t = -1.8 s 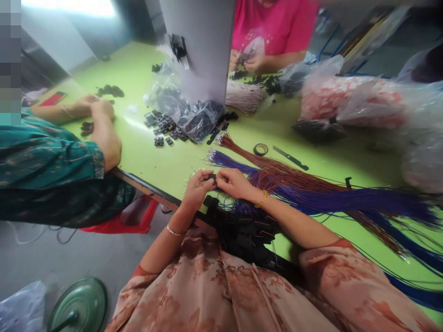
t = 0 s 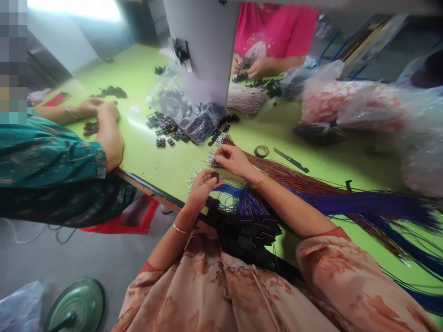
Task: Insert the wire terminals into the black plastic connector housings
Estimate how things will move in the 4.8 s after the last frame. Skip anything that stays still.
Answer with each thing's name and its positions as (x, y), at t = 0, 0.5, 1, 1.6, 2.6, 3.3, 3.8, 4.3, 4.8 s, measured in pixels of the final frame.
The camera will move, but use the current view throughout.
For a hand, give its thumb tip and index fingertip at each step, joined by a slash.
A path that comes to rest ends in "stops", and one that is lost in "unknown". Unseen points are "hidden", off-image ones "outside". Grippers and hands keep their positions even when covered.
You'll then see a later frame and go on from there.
purple wire with terminal: (215, 160) (222, 174) (221, 176) hidden hidden hidden hidden hidden hidden
brown wire with terminal: hidden hidden hidden hidden (233, 143) (223, 170) (223, 173) (225, 177) hidden
left hand: (218, 178)/(215, 172) (217, 176)/(215, 170) (219, 178)/(216, 171) (220, 176)/(216, 171) (219, 175)/(216, 170) (218, 175)/(216, 168) (220, 176)/(217, 169) (224, 179)/(222, 172) (277, 232)/(284, 223)
right hand: (216, 158)/(216, 159) (225, 178)/(228, 180) (223, 178)/(227, 181) (228, 160)/(227, 164) (238, 141)/(237, 143) (226, 172)/(229, 175) (225, 174)/(229, 177) (227, 175)/(230, 179) (219, 178)/(219, 180)

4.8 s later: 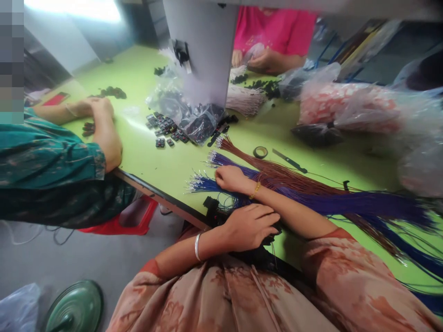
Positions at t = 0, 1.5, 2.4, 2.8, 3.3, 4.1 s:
purple wire with terminal: hidden hidden hidden (223, 164) (223, 169) (223, 175)
left hand: (276, 232)/(283, 223) (212, 175)/(212, 170) (217, 178)/(211, 175) (219, 181)/(213, 177) (217, 175)/(215, 171) (222, 175)/(216, 172)
right hand: (219, 179)/(218, 181) (218, 179)/(223, 181) (218, 183)/(219, 185) (226, 167)/(225, 167) (227, 170)/(226, 173) (226, 177)/(228, 179)

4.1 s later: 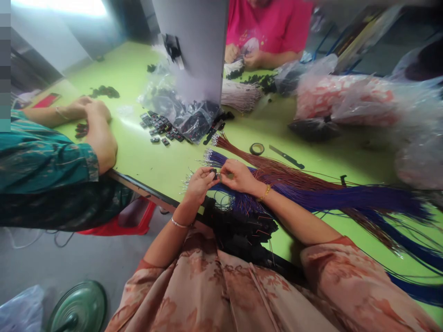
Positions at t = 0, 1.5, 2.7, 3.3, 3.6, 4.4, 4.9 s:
handful of black connector housings: (161, 126) (161, 126) (161, 126) (161, 126) (159, 126) (156, 124) (179, 146)
brown wire with terminal: hidden (230, 145) (222, 168) (221, 172) hidden hidden hidden
left hand: (217, 173)/(212, 171) (218, 169)/(213, 167) (216, 171)/(215, 166) (220, 172)/(216, 168) (247, 194)/(253, 188) (172, 130)/(159, 121) (176, 139)/(180, 137)
right hand: (222, 175)/(224, 178) (233, 143)/(233, 146) (225, 170)/(227, 173) (224, 172)/(226, 176) (223, 167)/(222, 172) (210, 180)/(212, 181) (211, 179)/(212, 182)

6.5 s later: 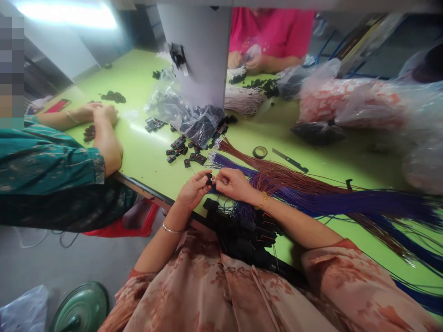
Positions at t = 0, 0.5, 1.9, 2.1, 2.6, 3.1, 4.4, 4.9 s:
purple wire with terminal: hidden hidden (214, 162) (217, 171) (218, 176) (218, 178) hidden hidden
right hand: (218, 183)/(221, 185) (216, 187)/(219, 190) (217, 162)/(217, 163) (221, 173)/(222, 175) (221, 179)/(223, 179) (219, 181)/(220, 182) (235, 149)/(238, 151) (231, 142)/(230, 145)

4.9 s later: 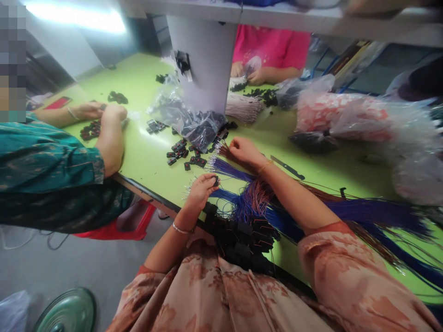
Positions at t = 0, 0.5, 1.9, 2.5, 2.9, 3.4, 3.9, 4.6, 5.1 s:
black plastic connector housing: (215, 180) (214, 180) (217, 189) hidden hidden hidden hidden hidden hidden
black plastic connector housing: hidden hidden (188, 166) (188, 166) (187, 166) (210, 180) (212, 182) stops
brown wire with terminal: (228, 148) (219, 172) (224, 183) hidden hidden hidden hidden hidden hidden
left hand: (217, 179)/(215, 176) (214, 178)/(212, 175) (228, 188)/(227, 182) (205, 177)/(210, 173) (190, 170)/(189, 163) (212, 181)/(211, 174) (212, 184)/(211, 175) (218, 185)/(212, 180) (217, 182)/(214, 175)
right hand: (232, 148)/(230, 150) (222, 172)/(224, 176) (224, 176)/(225, 181) (215, 185)/(216, 183) (219, 179)/(217, 179) (218, 185)/(220, 186) (219, 187)/(222, 188) (220, 181)/(220, 185) (225, 161)/(225, 163)

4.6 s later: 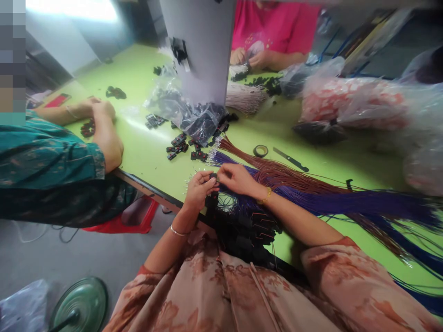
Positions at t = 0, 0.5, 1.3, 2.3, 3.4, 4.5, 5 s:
purple wire with terminal: hidden (223, 155) (220, 175) (220, 175) hidden hidden hidden
brown wire with terminal: hidden hidden hidden hidden (231, 146) (223, 171) (222, 176)
right hand: (220, 175)/(220, 178) (225, 154)/(225, 156) (224, 178)/(225, 180) (222, 177)/(223, 180) (234, 142)/(235, 144) (226, 173)/(229, 176) (224, 175)/(225, 179)

